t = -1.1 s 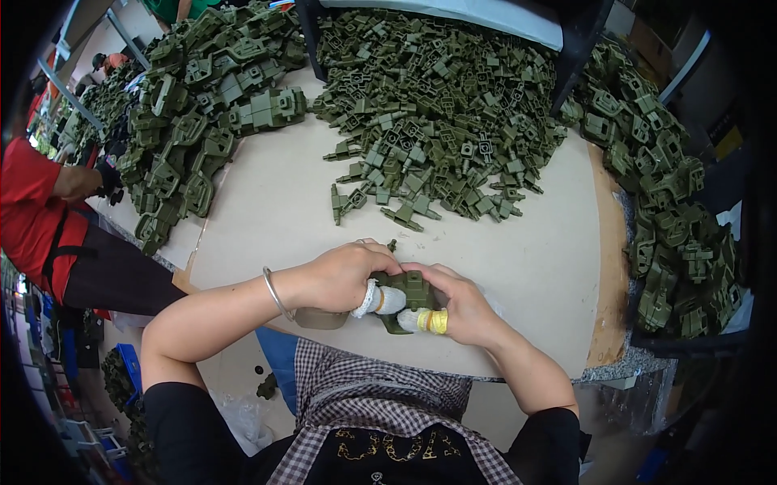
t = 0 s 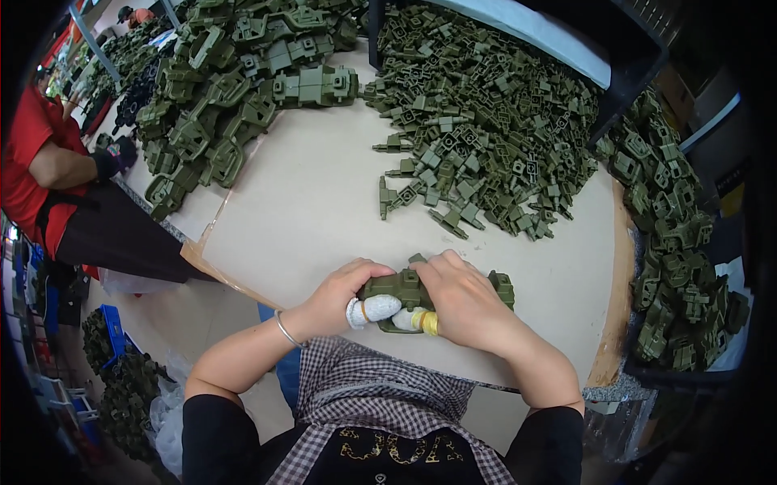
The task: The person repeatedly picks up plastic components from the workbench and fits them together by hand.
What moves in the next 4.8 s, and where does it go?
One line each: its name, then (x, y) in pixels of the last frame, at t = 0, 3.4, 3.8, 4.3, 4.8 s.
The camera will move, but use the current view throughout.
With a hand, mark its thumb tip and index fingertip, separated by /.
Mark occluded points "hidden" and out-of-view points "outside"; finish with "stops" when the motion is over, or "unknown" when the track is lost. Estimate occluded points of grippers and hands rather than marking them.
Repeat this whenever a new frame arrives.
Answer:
left hand: (388, 309)/(390, 273) (237, 146)/(201, 100) (404, 230)/(417, 187) (350, 274)/(355, 251) (469, 306)/(483, 269)
right hand: (420, 312)/(419, 269) (658, 348)/(677, 352) (631, 289)/(650, 273) (662, 338)/(691, 338) (539, 339)/(548, 283)

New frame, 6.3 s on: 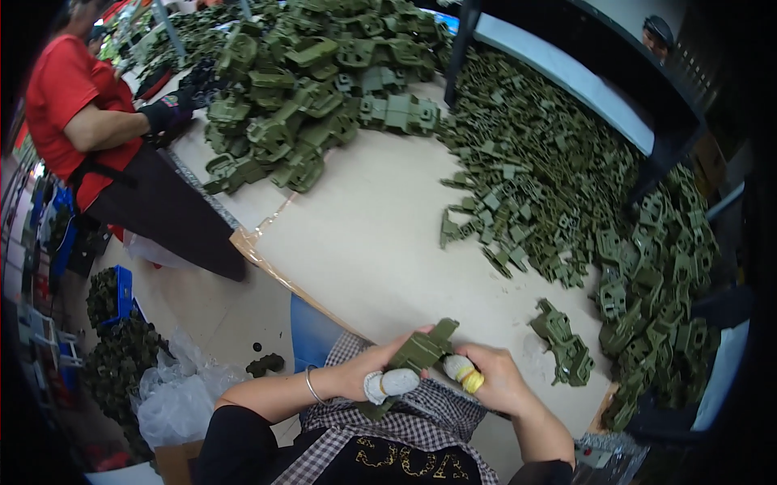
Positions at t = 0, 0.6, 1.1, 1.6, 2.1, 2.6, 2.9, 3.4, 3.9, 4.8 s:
green plastic body shell half: (406, 366) (430, 408) (441, 379) (381, 297) (456, 317) (497, 386) (486, 343) (401, 299) (430, 320) (424, 323)
green plastic body shell half: (562, 343) (562, 343) (562, 343) (562, 343) (562, 343) (562, 343) (562, 343) (553, 338) (457, 324) (447, 320)
small green plastic connector: (444, 355) hidden hidden (409, 273) (513, 298) (477, 284) (457, 276) (425, 263) hidden hidden
small green plastic connector: hidden hidden hidden (491, 258) hidden hidden hidden (417, 359) hidden hidden
left hand: (415, 391)/(429, 325) (428, 408)/(446, 378) (441, 384)/(456, 361) (352, 315)/(388, 323) (422, 376)/(426, 326) (456, 412)/(457, 356) (419, 369)/(435, 334) (354, 308)/(410, 290) (411, 332)/(440, 286) (411, 327)/(435, 293)
right hand: (457, 372)/(453, 357) (459, 404)/(461, 387) (471, 381)/(470, 369) (497, 282)/(504, 271) (443, 377)/(442, 360) (422, 392)/(420, 363) (441, 384)/(437, 365) (540, 378)/(575, 350) (441, 380)/(500, 334) (428, 380)/(481, 328)

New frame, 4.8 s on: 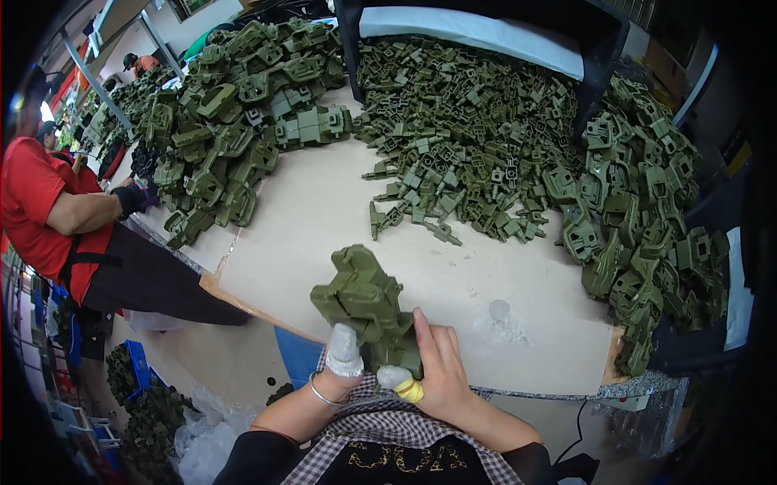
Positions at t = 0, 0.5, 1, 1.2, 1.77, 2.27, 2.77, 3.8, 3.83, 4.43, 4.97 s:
green plastic body shell half: (362, 315) (370, 295) (343, 304) (346, 305) (391, 319) (395, 317) (404, 308) (418, 315) (412, 311) (418, 296) (226, 63)
green plastic body shell half: (384, 308) (389, 290) (350, 293) (353, 293) (409, 306) (413, 302) (406, 294) (409, 298) (404, 293) (423, 282) (234, 55)
left hand: (343, 322)/(371, 285) (373, 295)/(384, 276) (350, 301)/(365, 272) (349, 306)/(370, 265) (410, 324)/(417, 299) (410, 312)/(422, 290) (348, 301)/(361, 276) (380, 314)/(385, 290) (378, 307)/(384, 287) (362, 282)/(369, 276) (202, 78)/(178, 77)
right hand: (388, 371)/(422, 308) (390, 351)/(425, 295) (384, 357)/(418, 283) (392, 354)/(405, 294) (428, 338)/(428, 284) (434, 331)/(430, 278) (463, 307)/(458, 266) (414, 310)/(408, 268) (416, 297)/(410, 256) (520, 304)/(523, 287) (569, 239)/(586, 197)

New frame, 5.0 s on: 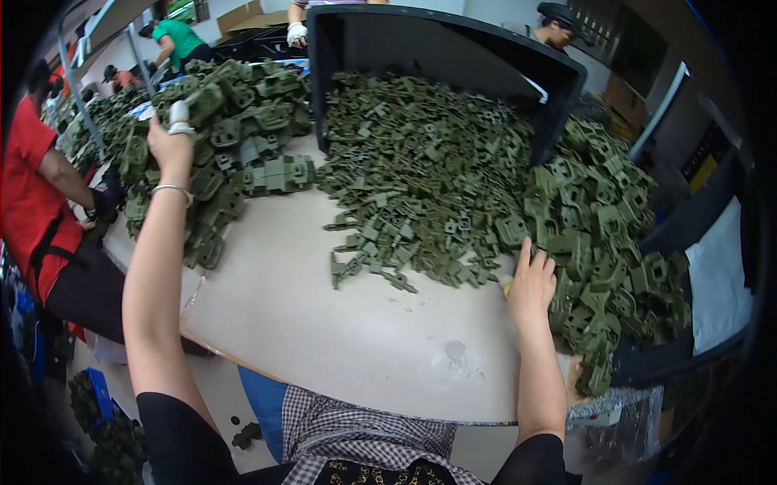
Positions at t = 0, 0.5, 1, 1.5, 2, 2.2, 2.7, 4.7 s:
green plastic body shell half: hidden (388, 328) (331, 357) (329, 407) (329, 375) (340, 382) (371, 419) (306, 356)
green plastic body shell half: hidden (406, 323) (493, 348) (482, 341) stops
small green plastic connector: hidden hidden hidden hidden (420, 315) (374, 359) hidden (332, 330)
left hand: (178, 119)/(156, 114) (377, 323)/(371, 282) (298, 345)/(319, 323) (295, 366)/(351, 376) (296, 338)/(349, 355) (319, 350)/(361, 360) (377, 438)/(376, 376) (273, 377)/(308, 377)
right hand: (517, 278)/(532, 240) (430, 356)/(434, 312) (466, 343)/(489, 307) (444, 281)/(455, 267) (449, 331)/(442, 306) (417, 378)/(397, 349) (410, 413)/(404, 400) (404, 292)/(401, 276)

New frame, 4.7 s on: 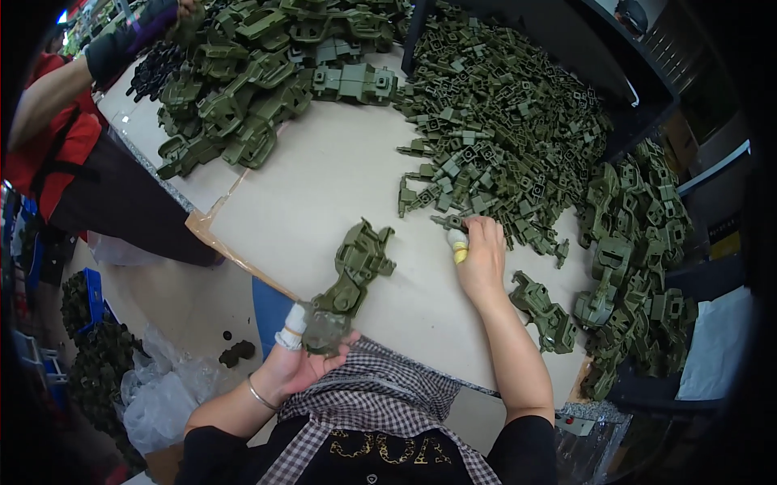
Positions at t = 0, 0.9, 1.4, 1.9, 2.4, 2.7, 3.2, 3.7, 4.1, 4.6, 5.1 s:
green plastic body shell half: (347, 289) (396, 241) (477, 338) (407, 296) (341, 262) (370, 272) (382, 281) (390, 264) (387, 261) (371, 281) (412, 307)
green plastic body shell half: (541, 312) (541, 312) (541, 312) (541, 312) (509, 320) (487, 296) (431, 281) (424, 264) (417, 259) (396, 271) (446, 296)
small green plastic connector: (384, 266) (445, 214) (450, 248) (455, 285) (369, 222) (402, 231) hidden hidden hidden hidden hidden
small green plastic connector: (452, 222) (408, 311) (399, 310) (389, 309) (379, 309) (412, 328) hidden hidden hidden hidden hidden
left hand: (304, 307)/(342, 313) (359, 286)/(383, 270) (433, 376)/(422, 314) (383, 312)/(416, 291) (300, 249)/(359, 239) (338, 262)/(383, 244) (372, 285)/(391, 253) (392, 260)/(404, 239) (390, 263)/(397, 242) (381, 274)/(399, 248) (431, 300)/(441, 268)
right hand: (463, 242)/(465, 225) (427, 337)/(427, 315) (384, 350)/(386, 324) (408, 363)/(412, 343) (495, 358)/(535, 326) (447, 355)/(492, 311) (393, 351)/(450, 295) (399, 327)/(444, 272) (401, 322)/(445, 270) (414, 336)/(420, 284) (437, 325)/(449, 276)

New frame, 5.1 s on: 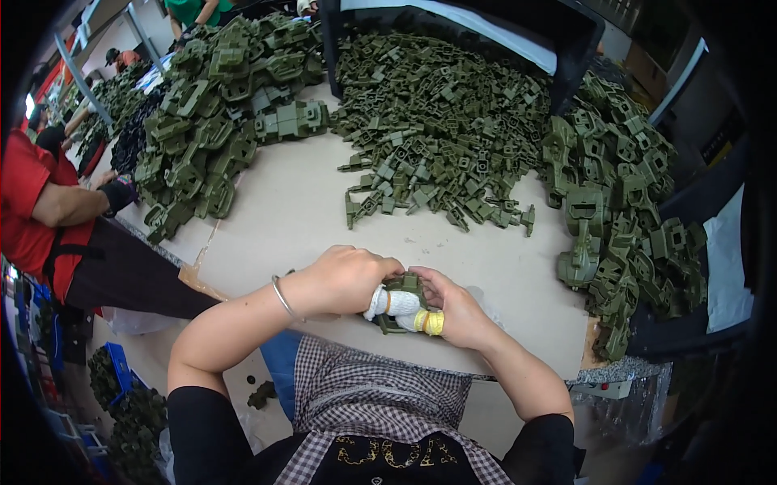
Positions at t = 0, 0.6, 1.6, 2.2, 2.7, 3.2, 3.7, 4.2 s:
green plastic body shell half: (379, 308) (377, 306) (389, 296) (371, 302) (175, 72) hidden hidden hidden
green plastic body shell half: (395, 290) (396, 292) (387, 282) (370, 283) (182, 68) hidden hidden hidden
green plastic body shell half: hidden hidden hidden hidden hidden hidden (431, 309) (390, 330)
green plastic body shell half: hidden hidden hidden hidden hidden hidden (444, 301) (414, 328)
left hand: (393, 297)/(398, 265) (394, 305)/(401, 281) (356, 305)/(359, 276) (341, 305)/(345, 265) (156, 96)/(141, 92) (279, 161)/(263, 119) (415, 282)/(423, 262) (410, 351)/(400, 289)
right hand: (408, 321)/(411, 272) (417, 322)/(414, 272) (386, 299)/(383, 257) (380, 327)/(380, 266) (483, 306)/(510, 260) (580, 224)/(599, 189) (464, 301)/(469, 267) (406, 342)/(427, 277)

